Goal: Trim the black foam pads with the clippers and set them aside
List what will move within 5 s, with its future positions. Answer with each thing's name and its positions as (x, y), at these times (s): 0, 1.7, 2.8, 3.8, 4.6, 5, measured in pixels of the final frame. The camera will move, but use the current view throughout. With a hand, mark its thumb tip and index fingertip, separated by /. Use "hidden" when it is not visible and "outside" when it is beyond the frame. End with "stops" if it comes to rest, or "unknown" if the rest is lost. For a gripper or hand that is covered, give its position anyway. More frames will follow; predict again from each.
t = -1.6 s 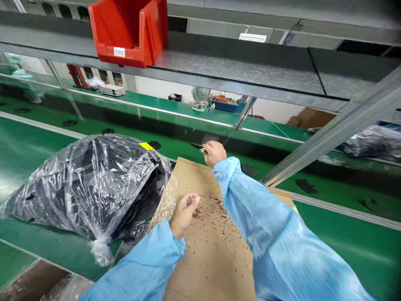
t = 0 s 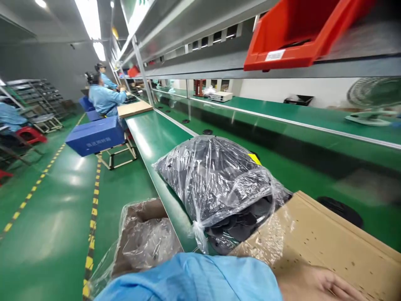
curved black pronged piece: hidden (294, 293) outside outside (346, 292) outside
left hand: outside (315, 248)/(349, 288) outside outside (354, 289)/(336, 268) (361, 299)/(354, 291)

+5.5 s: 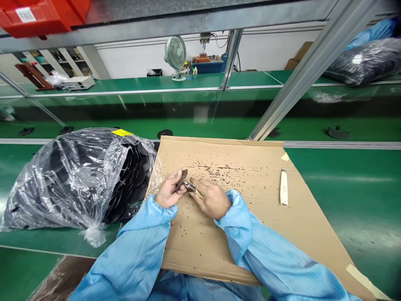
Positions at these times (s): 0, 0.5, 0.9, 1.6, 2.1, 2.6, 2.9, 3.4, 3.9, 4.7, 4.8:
metal clippers: (190, 186) (189, 187) (220, 168) (123, 182) (168, 156) (214, 157) (207, 172) (209, 172) (203, 181) stops
curved black pronged piece: (181, 180) (179, 181) (185, 174) hidden hidden (180, 169) (182, 174) (181, 177) (185, 181) stops
oval black foam pad: hidden hidden hidden hidden (155, 165) (197, 159) (191, 171) (189, 176) (191, 180) stops
right hand: (191, 192)/(188, 180) (195, 192)/(187, 182) (210, 173)/(206, 166) (132, 183)/(121, 183) (157, 164)/(162, 160) (198, 159)/(204, 158) (195, 171)/(200, 171) (195, 174)/(200, 168) (191, 184)/(191, 175) (192, 184)/(192, 179) (191, 188)/(192, 176)

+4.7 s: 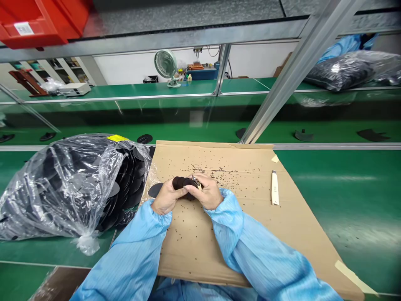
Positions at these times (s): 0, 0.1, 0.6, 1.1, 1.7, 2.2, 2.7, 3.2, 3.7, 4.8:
metal clippers: (197, 183) (197, 183) (196, 187) (201, 179) (199, 188) (199, 181) (200, 177) (200, 179) (196, 183) (180, 129)
curved black pronged piece: (180, 185) (180, 185) (181, 187) (180, 181) (180, 183) (181, 179) (177, 176) (178, 177) (182, 181) (174, 135)
oval black foam pad: (186, 184) (185, 184) (186, 187) (182, 181) (181, 182) (182, 179) (177, 176) (181, 177) (185, 182) (174, 135)
left hand: (189, 189)/(187, 184) (189, 189)/(186, 185) (189, 192)/(186, 186) (184, 182)/(183, 177) (182, 184)/(182, 181) (182, 179)/(182, 174) (177, 174)/(175, 173) (178, 175)/(175, 170) (181, 186)/(177, 186) (178, 179)/(177, 173)
right hand: (186, 187)/(186, 182) (185, 191)/(186, 180) (183, 193)/(184, 183) (190, 182)/(189, 175) (190, 185)/(186, 183) (192, 180)/(188, 177) (196, 176)/(194, 172) (193, 178)/(191, 173) (195, 183)/(189, 179) (179, 131)/(177, 131)

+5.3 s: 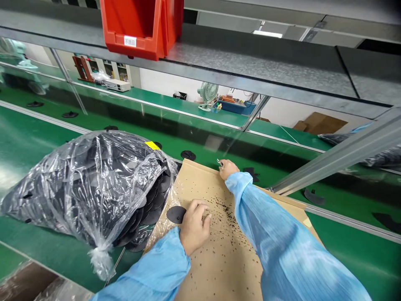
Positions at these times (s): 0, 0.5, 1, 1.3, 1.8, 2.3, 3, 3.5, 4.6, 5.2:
metal clippers: (220, 164) (188, 151) (223, 162) (245, 169) (218, 213) (220, 216) (217, 214) (215, 213) (209, 219) (204, 223)
curved black pronged piece: (251, 174) (251, 174) (247, 173) (245, 170) (198, 198) (188, 198) (186, 198) (187, 199) (183, 204) (184, 208)
left hand: (207, 216)/(211, 211) (207, 217)/(213, 216) (210, 219)/(215, 219) (209, 219)/(215, 220) (208, 205)/(206, 200) (202, 202)/(199, 194) (201, 203)/(198, 197) (201, 202)/(197, 198) (201, 201)/(202, 201) (204, 203)/(201, 202)
right hand: (220, 168)/(218, 164) (189, 154)/(188, 152) (243, 173)/(250, 173) (243, 173)/(248, 168) (211, 215)/(209, 202) (215, 220)/(213, 206) (214, 219)/(214, 205) (214, 218)/(213, 207) (208, 224)/(206, 211) (205, 228)/(201, 216)

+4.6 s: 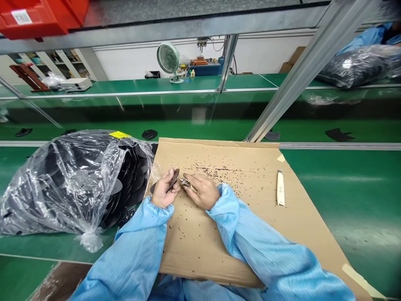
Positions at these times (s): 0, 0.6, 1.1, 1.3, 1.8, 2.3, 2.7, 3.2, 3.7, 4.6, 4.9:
metal clippers: (186, 182) (184, 187) (193, 178) (204, 170) (159, 183) (191, 157) (205, 166) (202, 167) stops
curved black pronged piece: (174, 179) (175, 183) (171, 178) (185, 177) (189, 242) (191, 199) (170, 169) (176, 174) (176, 175) (183, 180) (184, 181)
oval black foam pad: (153, 188) (153, 188) (153, 188) (153, 188) (151, 191) (175, 165) (191, 170) (184, 173) (182, 175) (186, 179) (187, 181)
left hand: (175, 170)/(177, 169) (176, 170)/(177, 171) (174, 169)/(176, 169) (179, 175)/(180, 171) (182, 236)/(200, 217) (187, 205)/(194, 200) (174, 168)/(174, 163) (184, 174)/(181, 168) (184, 175)/(182, 169) (194, 180)/(191, 175) (193, 181)/(190, 177)
right hand: (186, 186)/(182, 176) (186, 190)/(182, 182) (189, 181)/(186, 173) (199, 173)/(199, 164) (161, 190)/(154, 187) (182, 165)/(183, 158) (196, 171)/(199, 163) (189, 172)/(192, 166) (193, 166)/(192, 162) (198, 165)/(192, 170) (200, 165)/(193, 170)

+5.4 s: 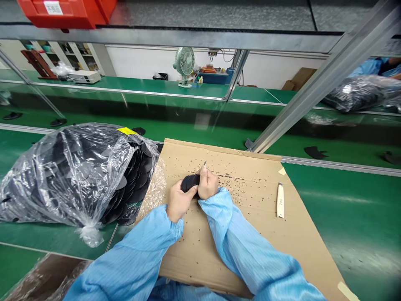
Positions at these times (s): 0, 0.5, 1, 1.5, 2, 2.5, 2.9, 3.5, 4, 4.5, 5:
metal clippers: (204, 167) (206, 167) (205, 167) (206, 167) (206, 177) (206, 180) (201, 181) (199, 187) (205, 175) (203, 175) (198, 160)
curved black pronged piece: (188, 184) (188, 183) (189, 184) (190, 184) (185, 178) (186, 181) (184, 177) (186, 181) (183, 173) stops
oval black foam pad: (192, 183) (193, 183) (193, 183) (193, 183) (190, 177) (191, 180) (185, 176) (187, 180) (186, 173) stops
left hand: (197, 185)/(193, 179) (196, 183)/(191, 179) (197, 185)/(192, 182) (197, 186)/(192, 181) (188, 181)/(184, 178) (192, 185)/(187, 180) (186, 176)/(185, 173) (186, 177)/(188, 173) (184, 174)/(176, 164) (185, 174)/(180, 166) (181, 171)/(174, 164)
right hand: (204, 167)/(196, 175) (212, 164)/(197, 171) (210, 164)/(196, 172) (210, 164)/(197, 174) (194, 182)/(196, 173) (193, 182)/(194, 179) (192, 181)/(189, 175) (193, 184)/(187, 183) (198, 173)/(196, 169) (195, 175)/(194, 171) (192, 168)/(188, 164)

